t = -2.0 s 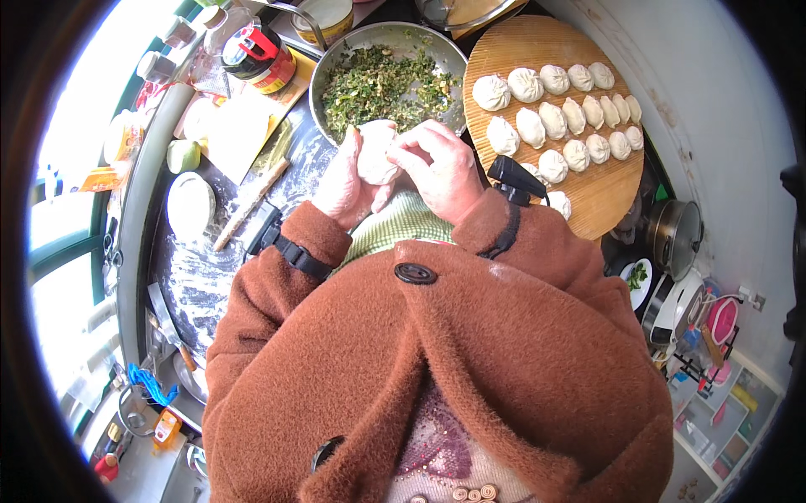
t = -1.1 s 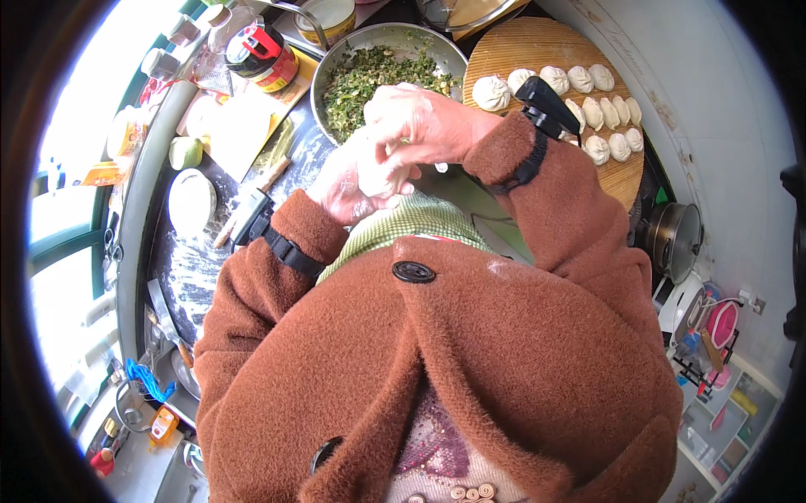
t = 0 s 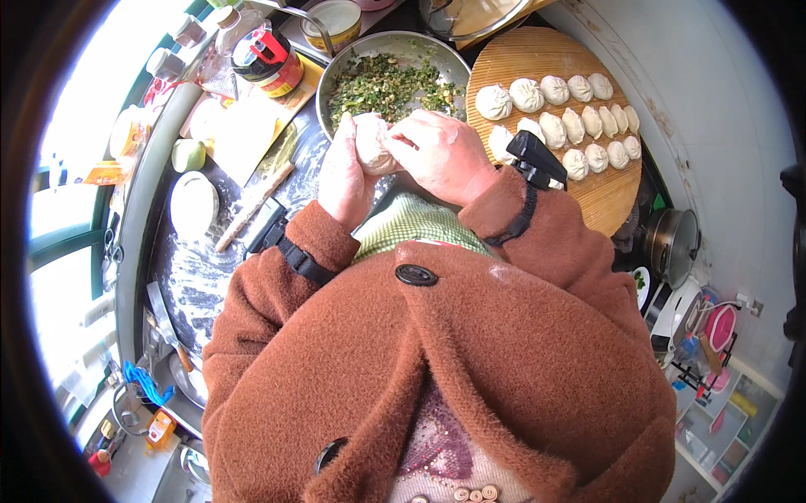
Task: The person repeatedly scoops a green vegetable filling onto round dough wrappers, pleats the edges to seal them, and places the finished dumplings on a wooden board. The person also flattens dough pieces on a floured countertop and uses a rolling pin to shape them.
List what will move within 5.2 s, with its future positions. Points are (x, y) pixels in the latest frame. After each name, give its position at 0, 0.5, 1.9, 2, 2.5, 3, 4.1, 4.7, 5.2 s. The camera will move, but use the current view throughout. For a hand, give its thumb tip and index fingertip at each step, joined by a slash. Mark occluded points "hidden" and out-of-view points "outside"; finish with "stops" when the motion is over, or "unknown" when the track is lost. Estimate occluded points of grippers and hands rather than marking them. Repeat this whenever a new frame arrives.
pleated round dumpling: (373, 142) (375, 146) (400, 166) (389, 183) (311, 244) (358, 233) (362, 224) (382, 211) (381, 211)
left hand: (345, 118)/(382, 119) (349, 121)/(386, 122) (362, 155)/(351, 132) (330, 173)/(328, 157) (271, 272)/(274, 256) (311, 156)/(306, 156) (291, 169)/(303, 189) (369, 135)/(364, 142) (362, 124)/(360, 118)
right hand: (391, 146)/(401, 142) (390, 149)/(395, 143) (410, 132)/(388, 145) (398, 151)/(378, 166) (310, 231)/(303, 229) (355, 208)/(347, 214) (361, 197)/(352, 203) (385, 186)/(374, 194) (382, 185)/(371, 192)

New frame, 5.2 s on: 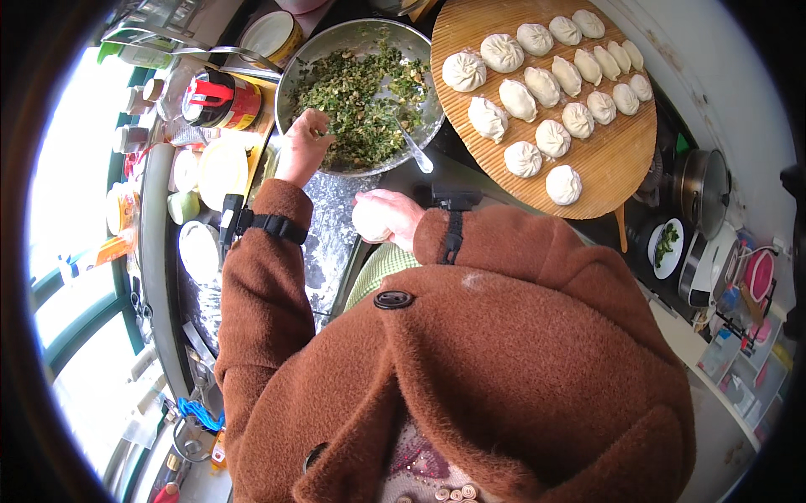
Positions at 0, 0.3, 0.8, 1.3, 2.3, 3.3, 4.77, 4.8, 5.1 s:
pleated round dumpling: (370, 219) (371, 217) (369, 220) (373, 217) (305, 274) (284, 290) (299, 287) (297, 289) (301, 279)
left hand: (332, 132)/(328, 127) (316, 113)/(329, 116) (335, 113)/(328, 98) (324, 121)/(332, 97) (319, 329)/(308, 319) (321, 353)/(315, 344) stops
right hand: (365, 192)/(356, 201) (365, 193)/(356, 201) (363, 194)/(355, 204) (368, 193)/(357, 202) (310, 285)/(296, 276) (293, 305)/(270, 287) (317, 294)/(286, 288) (319, 297)/(286, 295) (320, 290)/(289, 276)

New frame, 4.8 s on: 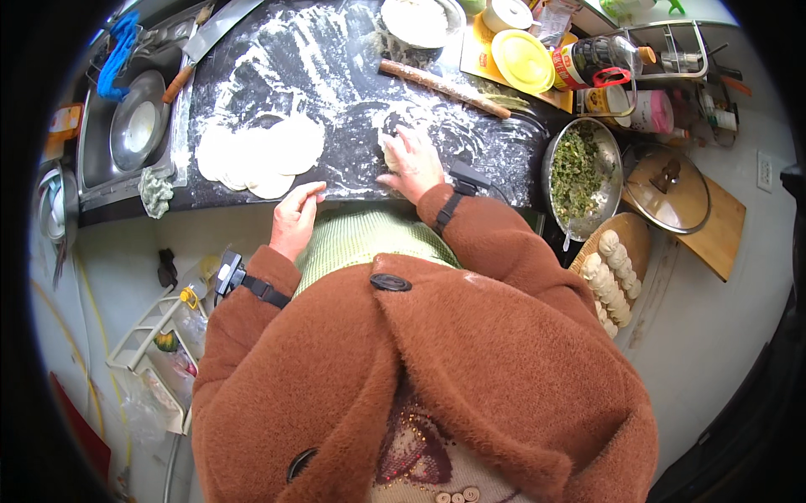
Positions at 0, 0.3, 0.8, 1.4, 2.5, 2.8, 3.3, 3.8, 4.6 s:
pleated round dumpling: (394, 148) (398, 147) (425, 151) (461, 166) (585, 333) (583, 332) hidden hidden hidden
left hand: (314, 199)/(322, 185) (312, 199)/(320, 185) (314, 187)/(323, 175) (324, 167)/(338, 158) (360, 163)/(374, 153) (349, 170)/(360, 159) (278, 204)/(281, 190) (263, 376)/(259, 371) (335, 426)/(337, 426)
right hand: (385, 176)/(386, 137) (390, 172)/(398, 132) (446, 123)/(415, 125) (438, 160)/(450, 153) (564, 314)/(578, 317) (566, 313)/(581, 314) (564, 259)/(560, 257) (468, 212)/(468, 212) (303, 253)/(310, 254)

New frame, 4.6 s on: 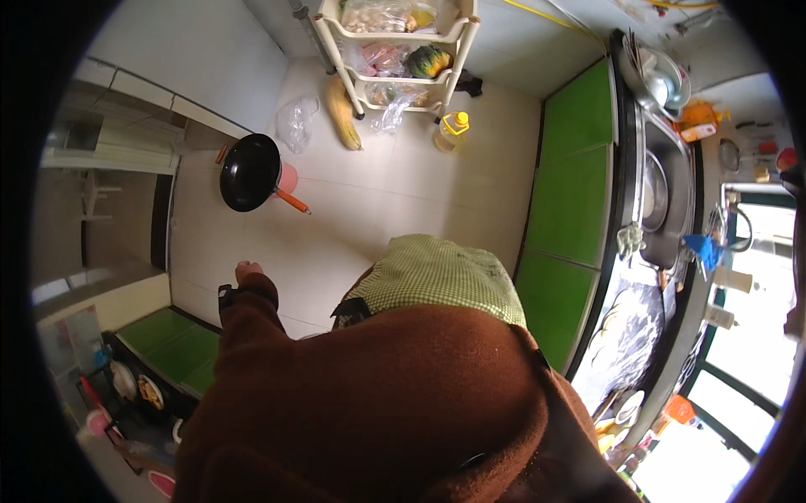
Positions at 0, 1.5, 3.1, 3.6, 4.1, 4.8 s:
left hand: (253, 264)/(249, 262) (445, 129)/(447, 122) (339, 169)/(337, 170) (302, 188)/(298, 186) (371, 113)/(373, 107) (430, 131)/(430, 124)
right hand: (523, 327)/(521, 333) (522, 396)/(520, 395) (558, 358)/(550, 362) (565, 360)/(555, 367) (589, 357)/(598, 358) (592, 347)/(600, 344)

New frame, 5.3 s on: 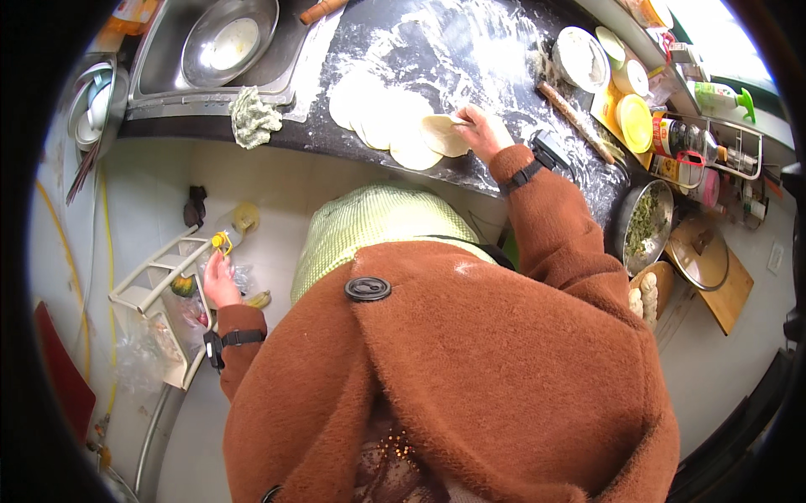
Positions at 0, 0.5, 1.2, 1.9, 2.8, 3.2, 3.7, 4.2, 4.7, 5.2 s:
round dough wrapper: (445, 135) (459, 153) (481, 154) (486, 142) (511, 149) (571, 204) (622, 245) (650, 223) (638, 190) (638, 196)
metal spoon: hidden hidden hidden hidden (626, 270) (626, 270) (626, 270) (626, 270) (626, 263) (643, 256)
left hand: (221, 262)/(216, 253) (360, 129)/(362, 115) (383, 120)/(380, 106) (385, 134)/(386, 121) (415, 109)/(441, 126) (536, 146)/(543, 148) (599, 189)/(600, 191) (628, 178)/(628, 183) (623, 158)/(620, 153) (622, 168)/(619, 164)
right hand: (455, 129)/(456, 118) (462, 151)/(467, 143) (491, 160)/(495, 150) (506, 153)/(509, 142) (521, 157)/(518, 140) (552, 198)/(552, 183) (602, 238)/(607, 225) (623, 230)/(621, 218) (609, 266)/(611, 267) (628, 257)/(628, 257)

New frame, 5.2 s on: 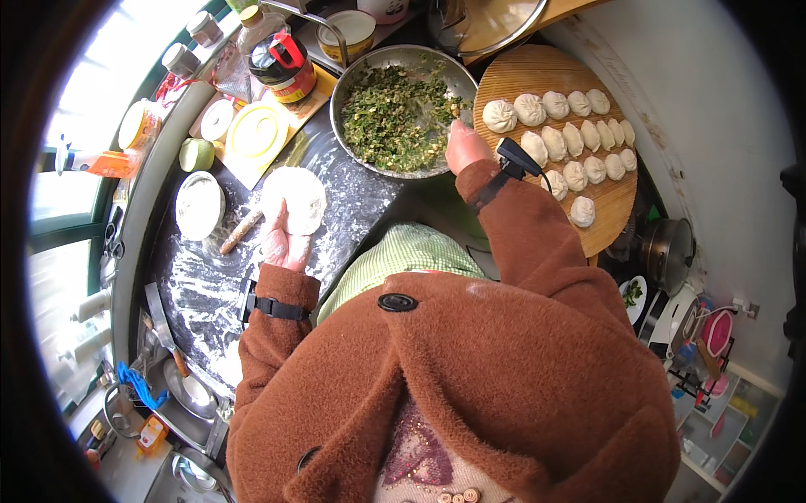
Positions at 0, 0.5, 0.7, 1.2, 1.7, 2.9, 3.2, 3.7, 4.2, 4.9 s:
round dough wrapper: (293, 200) (309, 189) (314, 181) (329, 176) (334, 163) (386, 127) (370, 133) (336, 148) (342, 146) (390, 128)
metal spoon: (455, 118) (416, 140) (435, 148) (417, 159) (412, 150) (419, 139) (451, 140) (418, 166) (420, 152) (410, 142)
left hand: (278, 200)/(286, 184) (290, 181)/(302, 167) (297, 171)/(308, 160) (311, 165)/(324, 156) (316, 154)/(328, 147) (367, 107)/(381, 104) (349, 116)/(364, 109) (313, 136)/(332, 127) (317, 133)/(336, 124) (366, 107)/(384, 101)
right hand: (453, 139)/(457, 135) (445, 152)/(428, 144) (454, 159)/(446, 152) (427, 173)/(423, 167) (428, 161)/(417, 163) (443, 179)/(435, 148) (464, 163)/(457, 157) (434, 175)/(423, 175) (442, 166)/(432, 162) (435, 190)/(423, 153)

